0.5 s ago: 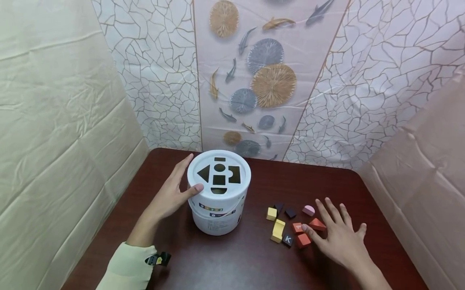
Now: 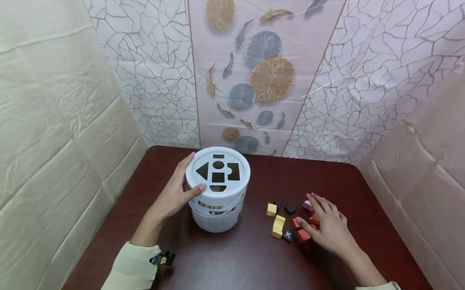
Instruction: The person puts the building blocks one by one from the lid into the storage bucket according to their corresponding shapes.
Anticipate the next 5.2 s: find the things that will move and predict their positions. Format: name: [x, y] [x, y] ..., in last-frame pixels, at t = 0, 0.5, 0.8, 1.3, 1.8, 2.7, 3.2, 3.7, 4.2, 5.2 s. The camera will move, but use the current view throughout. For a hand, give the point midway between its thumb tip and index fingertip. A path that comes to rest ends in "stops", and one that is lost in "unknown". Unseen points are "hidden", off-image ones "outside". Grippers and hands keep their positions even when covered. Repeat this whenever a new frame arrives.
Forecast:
red triangular block: [314, 218] [314, 218] [314, 218] [317, 218] [322, 217] [317, 200] [311, 191] [306, 185] [300, 179] [280, 167]
right hand: [305, 206] [311, 205] [315, 213] [316, 217] [321, 216] [320, 200] [316, 191] [313, 184] [309, 178] [290, 167]

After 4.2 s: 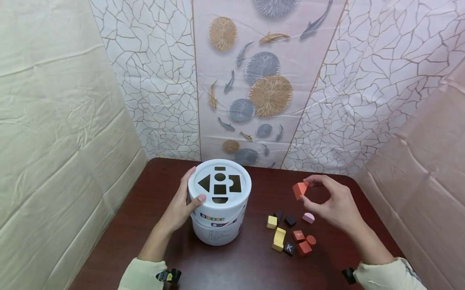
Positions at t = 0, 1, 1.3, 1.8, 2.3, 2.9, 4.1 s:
red triangular block: [300, 190] [281, 179] [275, 178] [269, 174] [263, 173] [252, 171] [236, 169]
right hand: [308, 189] [290, 179] [285, 177] [278, 174] [272, 173] [260, 170] [245, 168]

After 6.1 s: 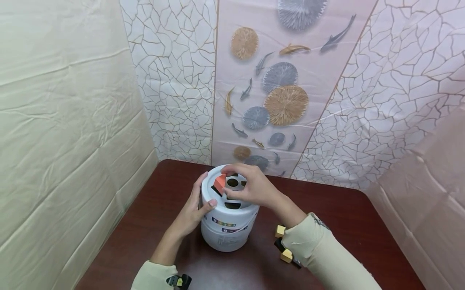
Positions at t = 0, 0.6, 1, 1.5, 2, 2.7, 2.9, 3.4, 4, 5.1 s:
right hand: [227, 181] [226, 182] [227, 182] [243, 181] [259, 185] [295, 198] [303, 202] [321, 218] [324, 228] [323, 229]

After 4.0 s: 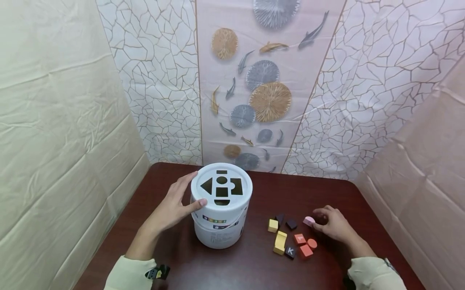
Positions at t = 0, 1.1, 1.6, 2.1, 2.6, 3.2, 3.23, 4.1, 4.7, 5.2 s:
pink semicircle block: [309, 221] [312, 219] [311, 211] [308, 205] [303, 197] [304, 198] [304, 198] [299, 197] [296, 188] [290, 184]
right hand: [315, 219] [313, 219] [314, 212] [311, 205] [307, 199] [304, 198] [304, 198] [303, 194] [299, 186] [294, 182]

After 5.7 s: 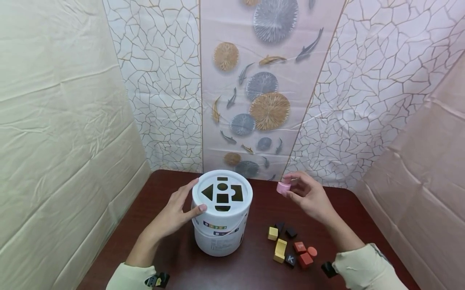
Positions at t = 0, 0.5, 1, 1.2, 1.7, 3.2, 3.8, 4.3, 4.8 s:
pink semicircle block: [283, 188] [274, 184] [256, 186] [250, 188] [237, 192] [222, 203] hidden hidden hidden
right hand: [288, 186] [279, 181] [261, 185] [255, 186] [242, 188] [227, 201] [233, 196] [248, 191] [266, 187]

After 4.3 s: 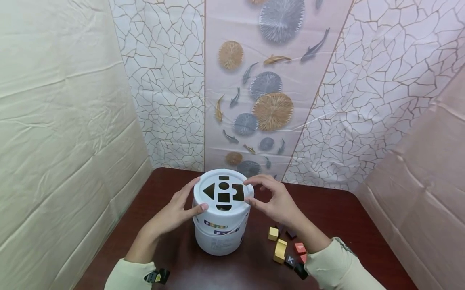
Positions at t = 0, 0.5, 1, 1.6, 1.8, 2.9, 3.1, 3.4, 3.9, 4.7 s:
red cylinder block: [312, 253] [312, 253] [312, 253] [312, 253] [312, 253] [312, 253] [314, 254] [314, 255] [314, 247] [309, 228]
right hand: [250, 191] [268, 187] [290, 198] [304, 209] [308, 214] [315, 249] [317, 254] [317, 255] [318, 247] [312, 227]

